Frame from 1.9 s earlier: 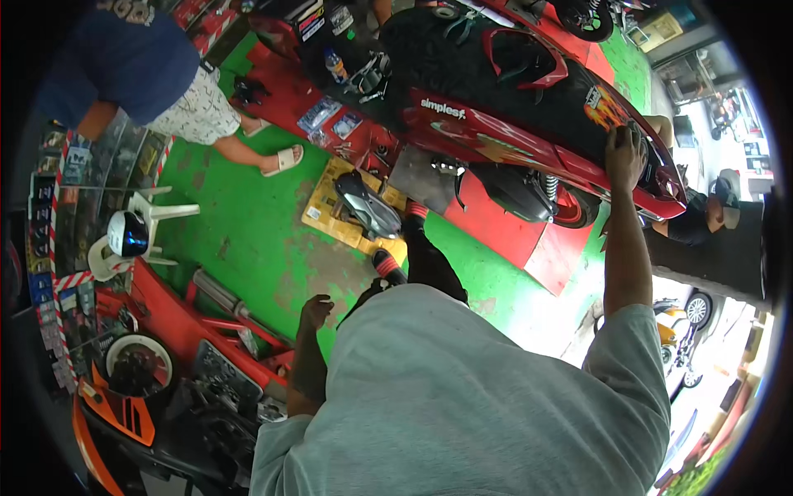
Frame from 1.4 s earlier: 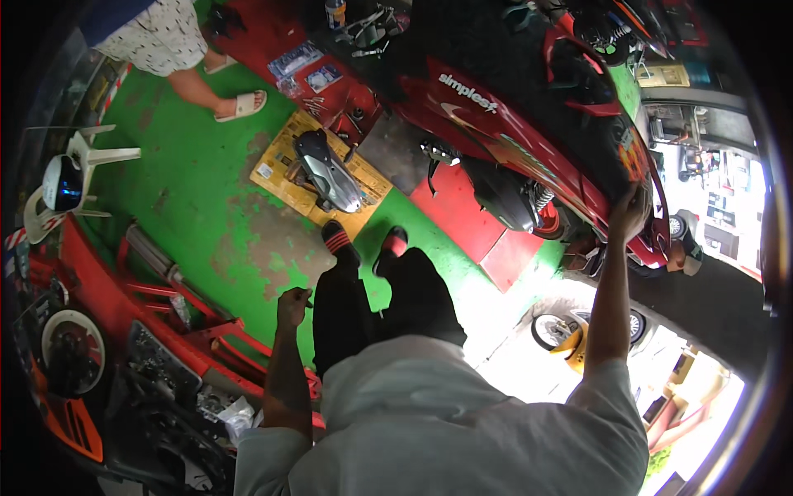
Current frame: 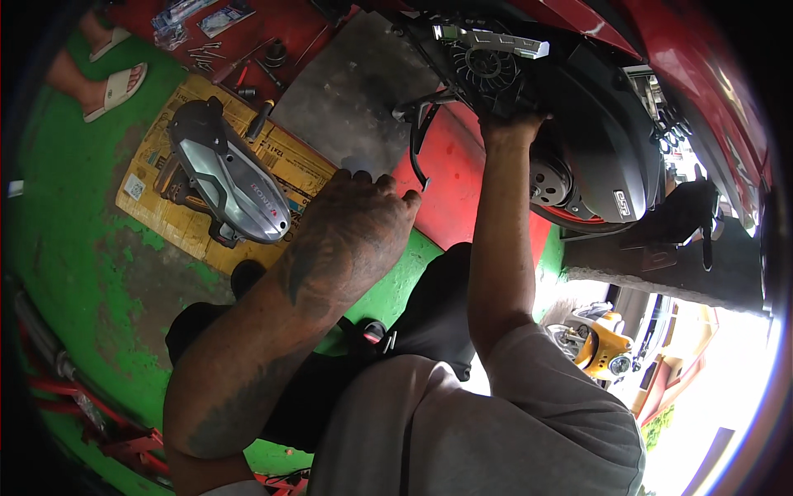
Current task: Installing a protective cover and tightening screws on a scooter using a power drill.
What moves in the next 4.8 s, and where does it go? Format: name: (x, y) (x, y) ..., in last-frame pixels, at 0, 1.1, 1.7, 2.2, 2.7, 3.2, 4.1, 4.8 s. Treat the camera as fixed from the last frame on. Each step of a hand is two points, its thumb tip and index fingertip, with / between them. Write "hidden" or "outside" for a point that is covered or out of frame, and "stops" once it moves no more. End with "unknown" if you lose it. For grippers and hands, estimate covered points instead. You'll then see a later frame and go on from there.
left hand: (391, 245)/(389, 209) (407, 255)/(406, 217) (404, 258)/(406, 215) (400, 254)/(399, 216) (403, 254)/(405, 215) (396, 256)/(399, 212) (404, 255)/(406, 211) (404, 256)/(404, 213)
right hand: (550, 96)/(527, 65) (549, 101)/(539, 84) (554, 105)/(541, 77) (543, 116)/(537, 98) (504, 134)/(529, 120) (483, 117)/(546, 117) (478, 127)/(496, 106) (486, 120)/(503, 104)

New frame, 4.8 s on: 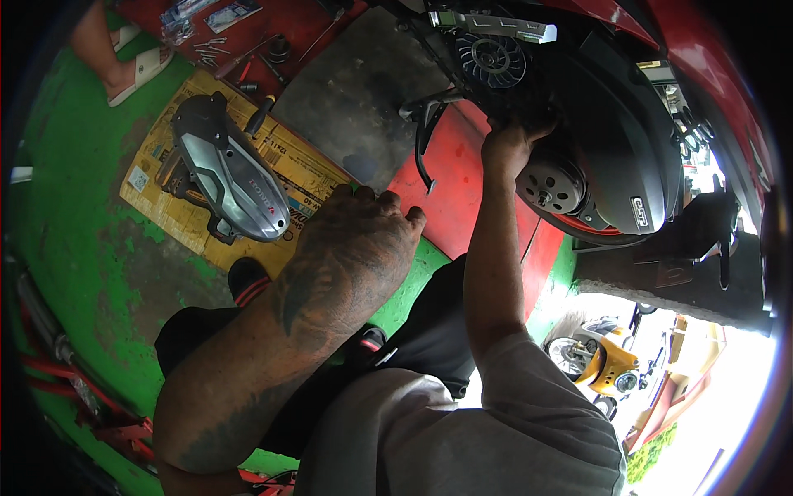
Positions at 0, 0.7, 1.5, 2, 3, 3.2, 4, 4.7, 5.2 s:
left hand: (396, 261)/(399, 215) (398, 260)/(401, 217) (397, 258)/(400, 213) (400, 261)/(406, 216) (396, 262)/(399, 218) (394, 258)/(397, 213) (402, 244)/(410, 207) (402, 248)/(405, 222) (393, 252)/(397, 231)
right hand: (497, 120)/(514, 104) (507, 113)/(523, 110) (505, 108)/(534, 102) (508, 112)/(528, 115) (576, 122)/(548, 88) (564, 115)/(534, 90) (556, 98)/(540, 80) (566, 89)/(553, 55) (553, 92)/(540, 72)

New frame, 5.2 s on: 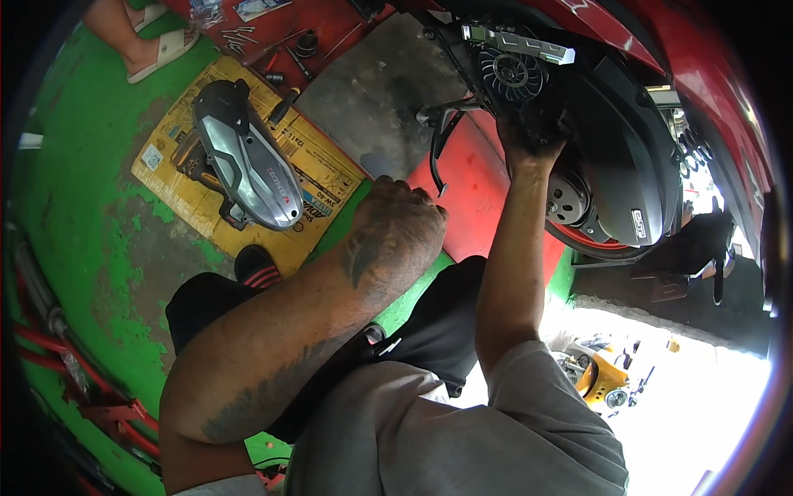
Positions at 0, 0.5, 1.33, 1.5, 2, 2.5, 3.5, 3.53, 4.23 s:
left hand: (408, 246)/(413, 227) (402, 261)/(408, 221) (389, 257)/(398, 213) (389, 257)/(400, 212) (394, 258)/(400, 211) (400, 255)/(404, 212) (405, 258)/(412, 213) (404, 257)/(410, 214) (399, 248)/(405, 219)
right hand: (565, 109)/(555, 90) (566, 108)/(552, 87) (512, 105)/(521, 93) (545, 116)/(531, 97) (561, 115)/(550, 94) (563, 119)/(553, 97) (554, 111)/(545, 97) (557, 112)/(547, 97) (564, 112)/(553, 95)

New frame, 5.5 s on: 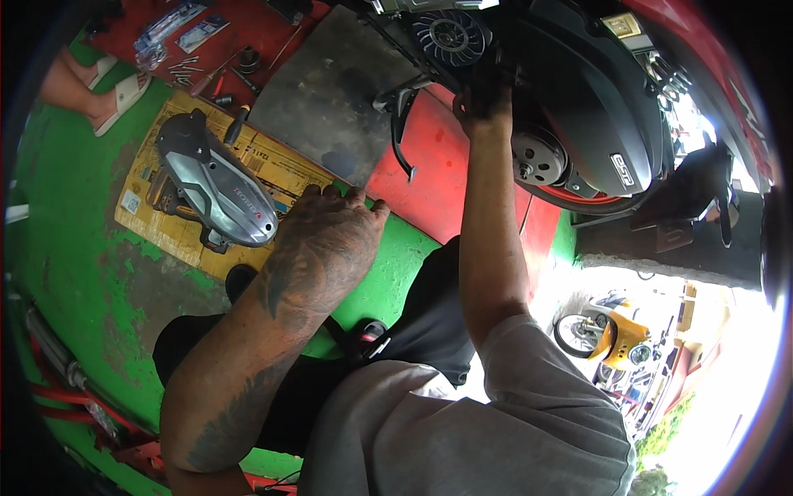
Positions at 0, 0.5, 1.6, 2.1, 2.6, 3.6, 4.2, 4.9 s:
left hand: (367, 251)/(368, 208) (367, 249)/(369, 205) (369, 258)/(370, 211) (363, 252)/(367, 204) (355, 251)/(358, 204) (279, 240)/(271, 194) (271, 265)/(258, 219) (301, 281)/(295, 238)
right hand: (508, 73)/(489, 60) (513, 74)/(498, 46) (524, 71)/(507, 42) (510, 68)/(482, 52) (510, 98)/(468, 87) (620, 80)/(633, 58) (624, 88)/(634, 65) (624, 85)/(630, 61)

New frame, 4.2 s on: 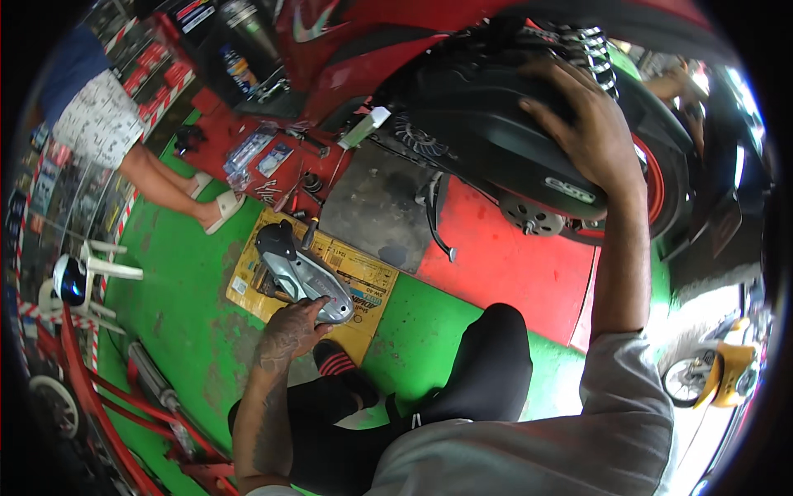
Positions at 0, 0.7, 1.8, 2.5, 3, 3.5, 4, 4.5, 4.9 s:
silver and black scooter transmission cover: (302, 274) (302, 274) (302, 274) (309, 284) (303, 268) (404, 263) (421, 272) (458, 234) (491, 185)
left hand: (330, 331)/(323, 300) (353, 344)/(350, 313) (237, 265)/(232, 253) (275, 226)/(276, 231) (210, 242)/(225, 236) (267, 231)/(294, 209) (283, 241)/(315, 204) (363, 200)/(369, 170) (400, 133)/(402, 125)

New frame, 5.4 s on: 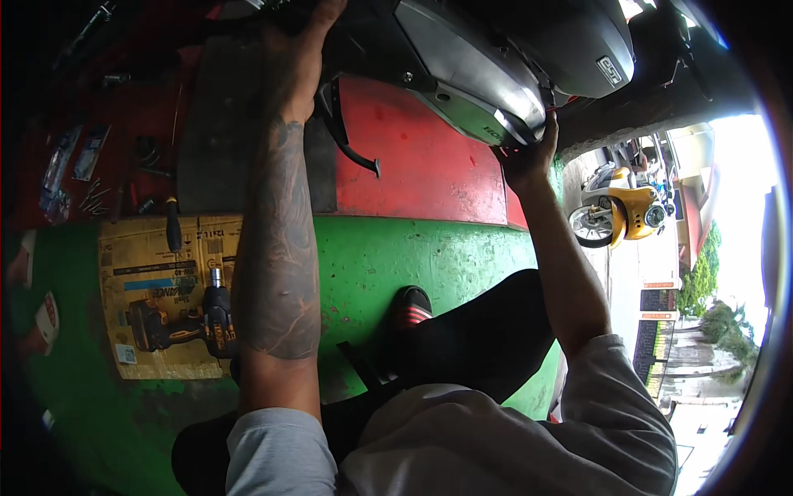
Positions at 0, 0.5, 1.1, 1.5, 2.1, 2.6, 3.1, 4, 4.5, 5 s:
left hand: outside (328, 40)/(289, 10) (328, 41)/(284, 24) (336, 34)/(324, 29) (362, 28)/(345, 22) (365, 34)/(344, 27) (367, 35)/(316, 20) (366, 22)/(332, 5) (351, 25)/(314, 17) (355, 20)/(296, 11)
right hand: (554, 114)/(516, 110) (552, 115)/(512, 110) (542, 114)/(518, 108) (537, 113)/(516, 105) (536, 122)/(524, 114) (535, 121)/(522, 111) (534, 123)/(516, 111) (530, 120)/(520, 104) stops

